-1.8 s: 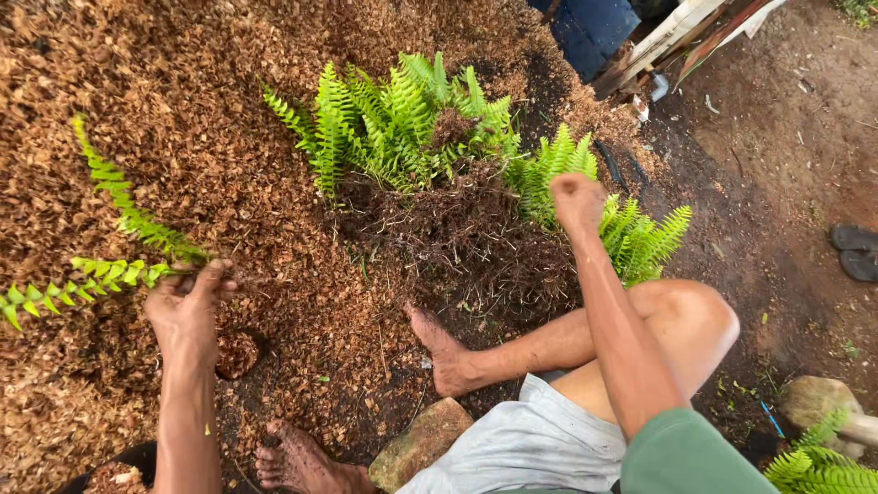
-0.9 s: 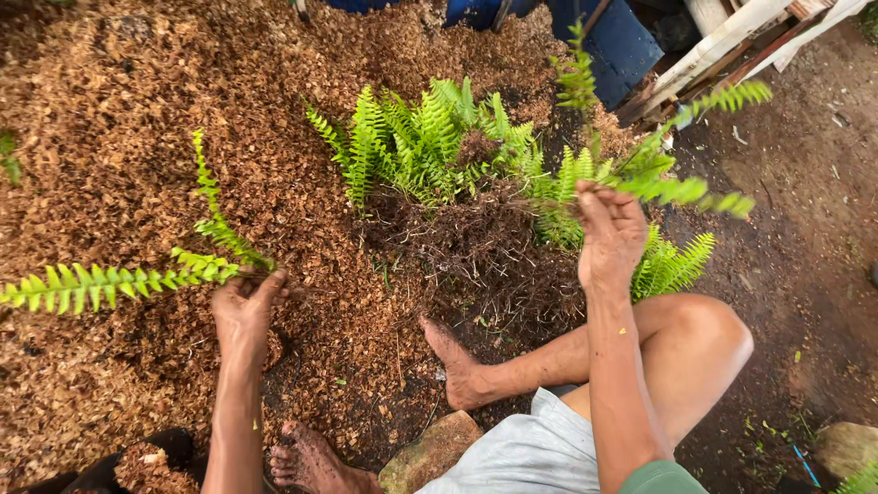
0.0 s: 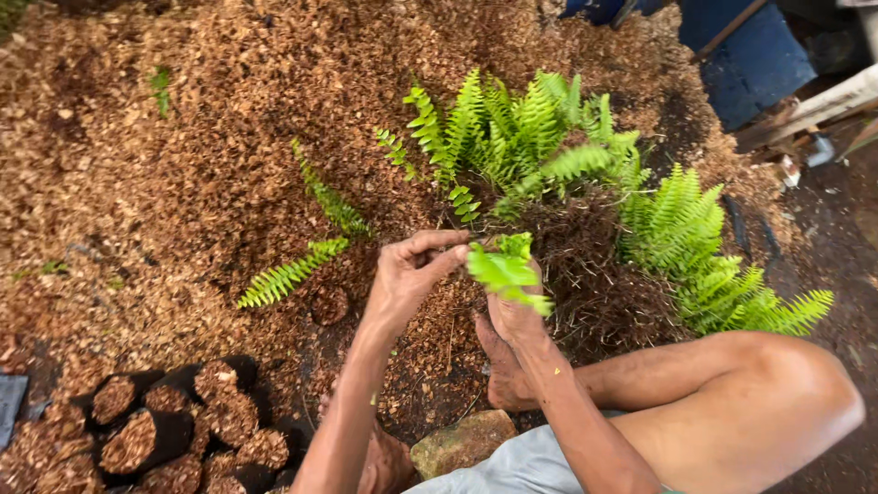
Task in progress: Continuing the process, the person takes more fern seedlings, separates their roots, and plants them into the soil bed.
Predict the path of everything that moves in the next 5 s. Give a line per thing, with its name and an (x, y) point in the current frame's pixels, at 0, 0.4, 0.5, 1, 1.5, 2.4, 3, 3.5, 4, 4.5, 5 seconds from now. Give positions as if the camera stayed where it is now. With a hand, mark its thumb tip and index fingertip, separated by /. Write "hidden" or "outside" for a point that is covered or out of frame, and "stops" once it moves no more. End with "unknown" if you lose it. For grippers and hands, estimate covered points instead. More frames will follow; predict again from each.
small fern sprig: (508, 268) (330, 214) (339, 222) (352, 293) (353, 176) (361, 246) (367, 322) (369, 318) (376, 327) (357, 246) outside
fern sprig with one broad frond: (562, 172) (521, 201) (520, 198) (535, 163) (486, 272) (496, 226) (494, 260) (493, 278) (479, 203) stops
left hand: (463, 259)/(460, 241) (431, 253)/(433, 251) (427, 257)/(428, 255) (421, 268)/(428, 271) (389, 258)/(390, 246) (414, 283)/(402, 265) (414, 292)/(409, 267) (414, 296)/(409, 270) (415, 279)/(410, 282) (340, 300)/(341, 306) outside
right hand: (490, 275)/(496, 262) (466, 260)/(472, 248) (463, 249)/(471, 240) (476, 210)/(485, 202) (436, 271)/(445, 251) (435, 280)/(441, 245) (427, 287)/(437, 256) (427, 286)/(435, 262) (440, 259)/(449, 252) (457, 237)/(474, 234) (445, 267)/(458, 258)

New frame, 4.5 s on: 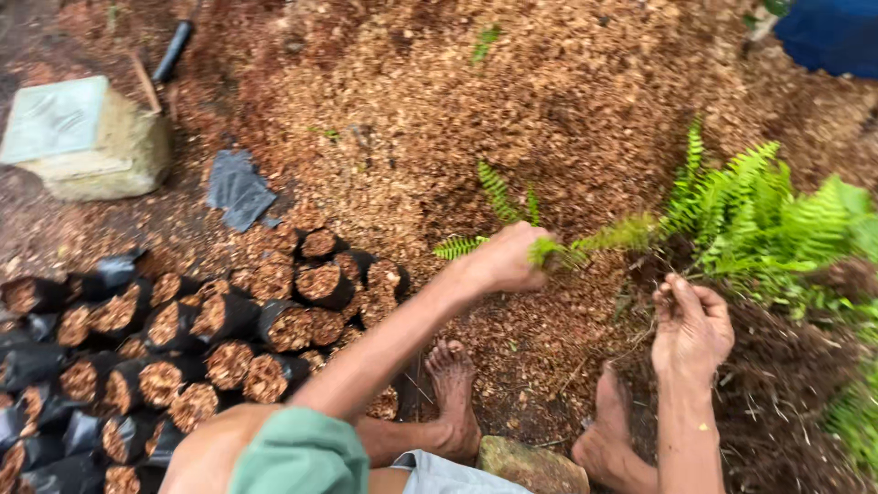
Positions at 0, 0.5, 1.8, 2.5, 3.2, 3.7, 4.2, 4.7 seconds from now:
small fern sprig: (590, 244) (279, 194) (393, 223) (438, 230) hidden hidden hidden hidden
large fern seedling with root ball: hidden hidden (835, 240) (850, 238) outside outside (700, 178) (629, 167)
left hand: (543, 279)/(543, 284) (243, 249)/(241, 251) (458, 291)/(458, 280) (472, 300)/(469, 291) (768, 307)/(745, 266) (780, 303)/(771, 273) (696, 297)/(691, 263) (669, 273)/(637, 255)
right hand: (676, 291)/(697, 299) (640, 310)/(659, 311) (737, 280)/(749, 283) (830, 316)/(863, 307) outside (808, 309)/(817, 304) (787, 297)/(781, 299) (668, 301)/(705, 269)

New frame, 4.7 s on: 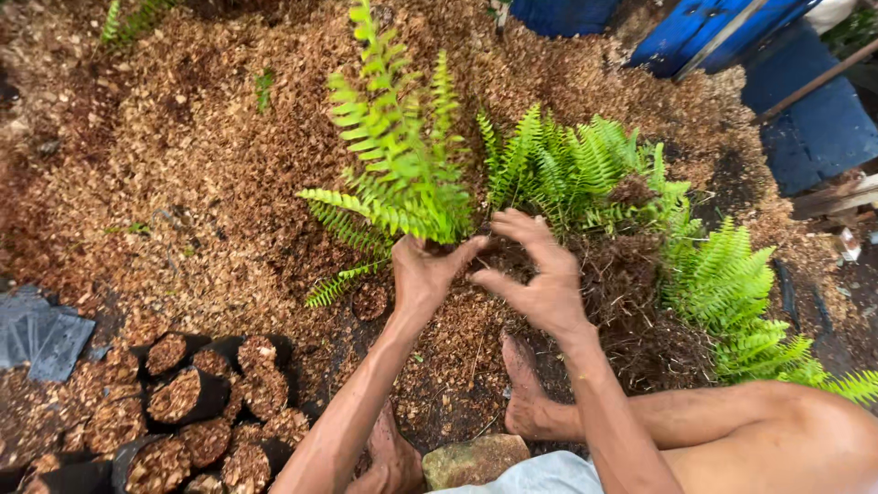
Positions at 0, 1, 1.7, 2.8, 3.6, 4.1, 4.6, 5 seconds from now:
small fern seedling with long narrow fronds: (351, 250) (370, 237) (469, 103) (465, 116) stops
large fern seedling with root ball: (409, 172) (163, 190) (148, 228) (347, 132) (250, 215) (357, 231) (327, 225) (284, 267)
left hand: (478, 249)/(453, 242) (291, 294)/(264, 280) (326, 280)/(300, 264) (378, 245)/(370, 241) (380, 242)/(330, 244) (381, 253)/(321, 235) (387, 279)/(357, 250) (374, 272)/(378, 261)
right hand: (486, 273)/(502, 235) (416, 255)/(409, 239) (458, 176)/(468, 152) (401, 249)/(400, 226) (379, 274)/(391, 209) (381, 292)/(380, 276) (393, 288)/(385, 284) (405, 262)/(398, 253)

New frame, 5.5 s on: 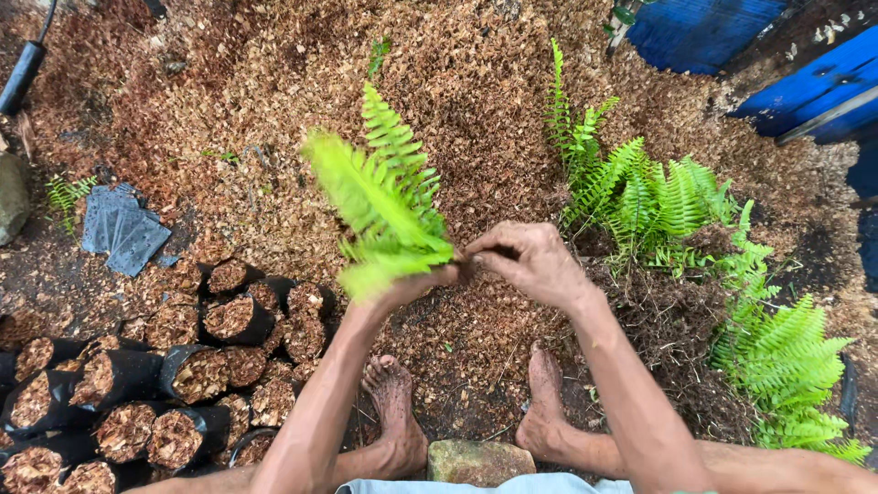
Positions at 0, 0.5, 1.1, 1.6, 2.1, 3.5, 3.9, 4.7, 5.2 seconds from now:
large fern seedling with root ball: (387, 213) (351, 231) (354, 250) (366, 207) (504, 204) (505, 247) (499, 248) (421, 243) (452, 245)
left hand: (460, 276)/(442, 250) (456, 247)/(400, 263) (453, 251)/(442, 255) (442, 270)/(417, 255) (451, 292)/(451, 245) (418, 294)/(420, 285) (410, 296)/(411, 285) (415, 285)/(414, 289) (415, 280)/(417, 270)
right hand: (481, 268)/(471, 262) (478, 272)/(466, 266) (473, 262)/(461, 254) (453, 286)/(448, 282) (432, 282)/(441, 261) (437, 283)/(436, 281) (441, 294)/(450, 292) (488, 295)/(487, 279) (459, 278)/(449, 260)

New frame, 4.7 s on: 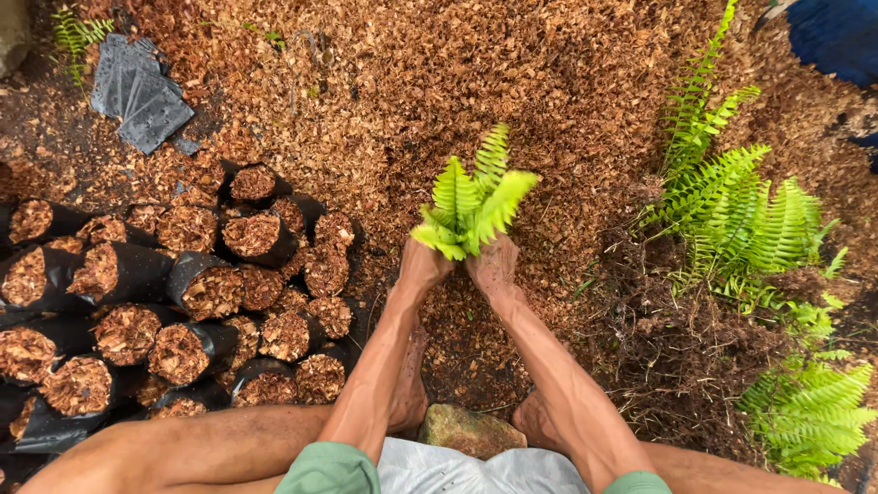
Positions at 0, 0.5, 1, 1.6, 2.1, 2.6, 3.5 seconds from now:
large fern seedling with root ball: (471, 206) (508, 221) (488, 179) (466, 162) (467, 171) (483, 232) (489, 290)
left hand: (455, 254)/(453, 258) (457, 249)/(461, 238) (463, 244)/(456, 231) (458, 233)/(440, 225) (448, 243)/(436, 235) (443, 251)/(460, 253) (467, 276)/(462, 269)
right hand: (528, 281)/(530, 262) (500, 254)/(494, 232) (496, 264)/(501, 239) (464, 257)/(460, 254) (467, 257)/(460, 256) (492, 226)/(495, 214) (458, 228)/(449, 222)

